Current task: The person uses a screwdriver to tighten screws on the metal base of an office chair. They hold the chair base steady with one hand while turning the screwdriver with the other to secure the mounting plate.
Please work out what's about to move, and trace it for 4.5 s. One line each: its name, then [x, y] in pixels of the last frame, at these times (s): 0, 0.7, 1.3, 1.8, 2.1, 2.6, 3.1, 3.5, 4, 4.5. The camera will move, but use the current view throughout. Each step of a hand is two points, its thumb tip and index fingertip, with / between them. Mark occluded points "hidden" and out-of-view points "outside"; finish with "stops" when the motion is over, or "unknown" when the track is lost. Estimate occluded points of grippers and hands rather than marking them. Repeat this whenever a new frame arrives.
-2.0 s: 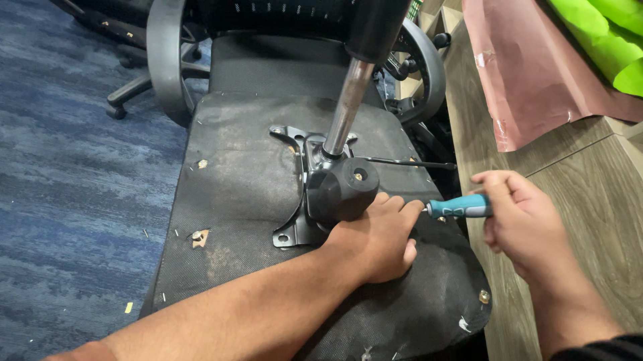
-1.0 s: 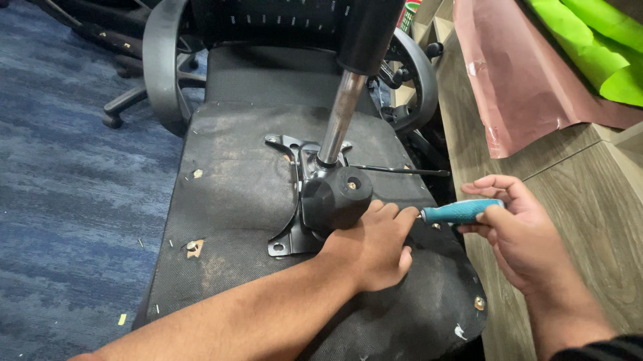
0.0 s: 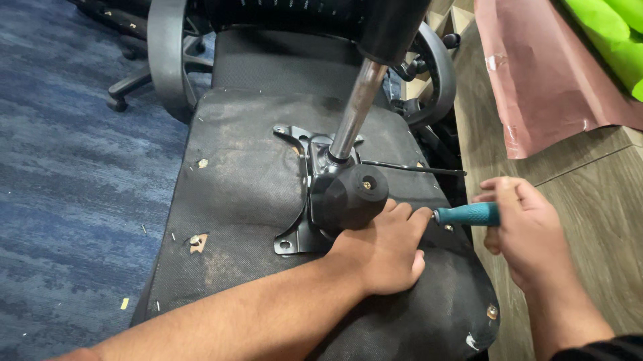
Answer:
right hand: [504, 185]/[483, 186] [495, 210]/[493, 188] [512, 203]/[503, 182] [509, 184]/[490, 187] [511, 212]/[504, 192] [509, 194]/[492, 189] [498, 198]/[492, 192] [511, 195]/[488, 188] [501, 208]/[486, 192] [504, 201]/[481, 201]

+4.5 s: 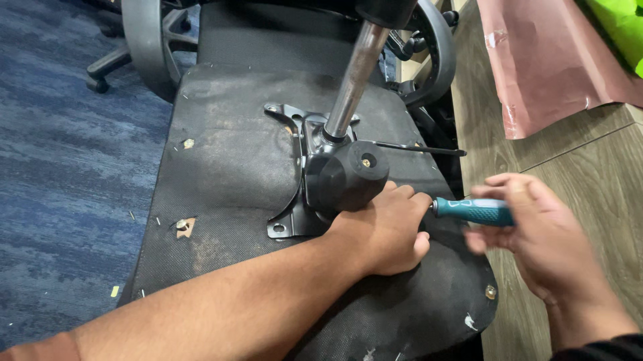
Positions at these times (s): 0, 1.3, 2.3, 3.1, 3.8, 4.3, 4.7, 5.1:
teal-handled screwdriver: [455, 209] [459, 198] [459, 199] [461, 199] [462, 193] [475, 181] [365, 97] [207, 122]
black chair mounting plate with knob and gas lift: [330, 163] [330, 165] [329, 166] [328, 164] [331, 166] [334, 183] [334, 183] [326, 184]
left hand: [426, 241]/[420, 206] [427, 238]/[427, 196] [426, 240]/[427, 198] [427, 240]/[427, 197] [447, 217]/[440, 186] [479, 207]/[469, 179] [382, 150]/[369, 110] [237, 131]/[218, 111]
right hand: [512, 184]/[487, 186] [518, 193]/[513, 171] [504, 190]/[509, 165] [495, 198]/[489, 171] [520, 182]/[528, 151] [569, 176]/[568, 146] [399, 205]/[393, 184] [371, 223]/[368, 195]

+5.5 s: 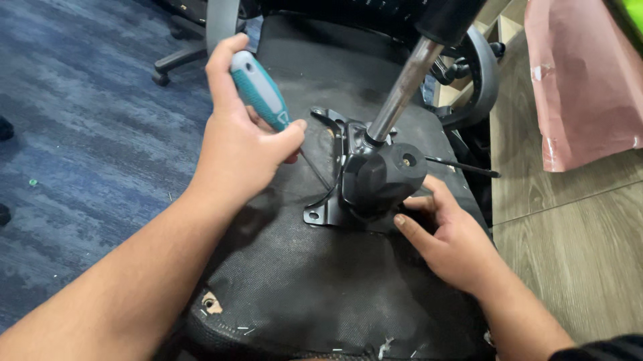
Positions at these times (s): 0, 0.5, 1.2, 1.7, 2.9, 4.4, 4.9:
teal-handled screwdriver: [277, 116] [275, 128] [286, 127] [299, 124] [286, 127] stops
black chair mounting plate with knob and gas lift: [366, 166] [366, 164] [379, 162] [386, 160] stops
left hand: [298, 125]/[241, 40] [264, 75]/[256, 55] [283, 70]/[257, 80] [293, 61]/[279, 69] [281, 56]/[258, 64] [282, 74]/[256, 82] [273, 74]/[260, 65]
right hand: [399, 220]/[410, 179] [395, 185]/[393, 170] [393, 185]/[396, 165] [397, 186]/[395, 167] [400, 186]/[395, 174] [401, 187]/[397, 178] [401, 187]/[396, 180]

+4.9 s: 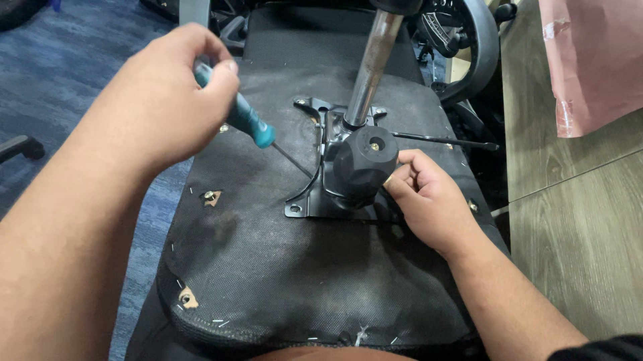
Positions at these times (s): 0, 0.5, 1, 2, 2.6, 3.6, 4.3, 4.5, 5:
left hand: [228, 73]/[219, 65] [231, 78]/[219, 83] [227, 94]/[222, 94] [236, 79]/[230, 77] [224, 76]/[229, 74] [230, 67]/[217, 77] [226, 76]/[218, 69] [227, 78]/[209, 87] [222, 73]/[211, 53]

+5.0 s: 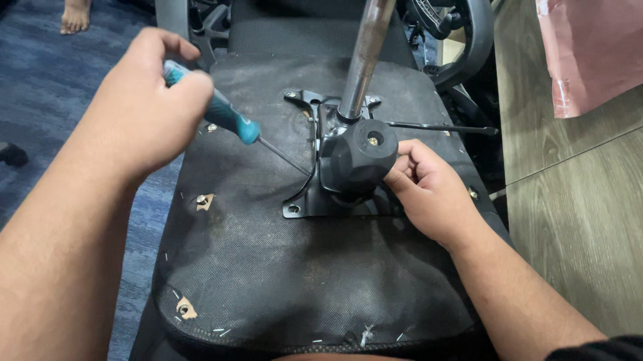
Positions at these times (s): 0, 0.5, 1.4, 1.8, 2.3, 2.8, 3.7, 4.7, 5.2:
left hand: [205, 73]/[193, 51] [207, 70]/[209, 50] [205, 60]/[191, 92] [204, 74]/[202, 84] [209, 71]/[199, 88] [213, 65]/[192, 68] [222, 59]/[206, 68] [219, 80]/[219, 74] [211, 79]/[220, 62]

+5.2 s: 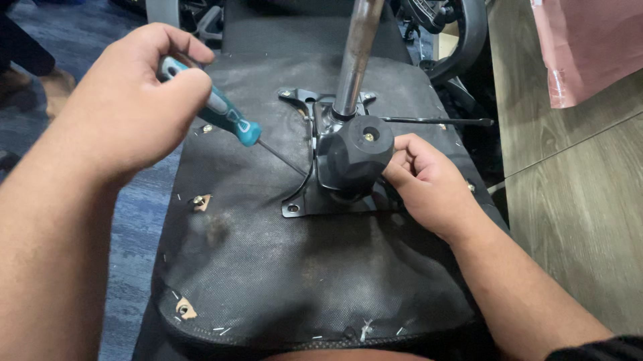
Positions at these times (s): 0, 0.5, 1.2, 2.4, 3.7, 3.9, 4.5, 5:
teal-handled screwdriver: [241, 126] [238, 131] [236, 136] [248, 134] [487, 130] [451, 135] [521, 78] [528, 83]
left hand: [201, 79]/[209, 61] [211, 92]/[183, 51] [210, 69]/[188, 85] [229, 74]/[225, 89] [383, 188]/[353, 117] [371, 192]/[360, 112] [376, 174]/[361, 115] [376, 175]/[360, 118]
right hand: [385, 162]/[381, 158] [386, 163]/[381, 158] [387, 165]/[384, 162] [395, 168]/[395, 154] [442, 148]/[446, 149] [420, 160]/[427, 160] [493, 108]/[531, 94] [598, 57]/[637, 20]

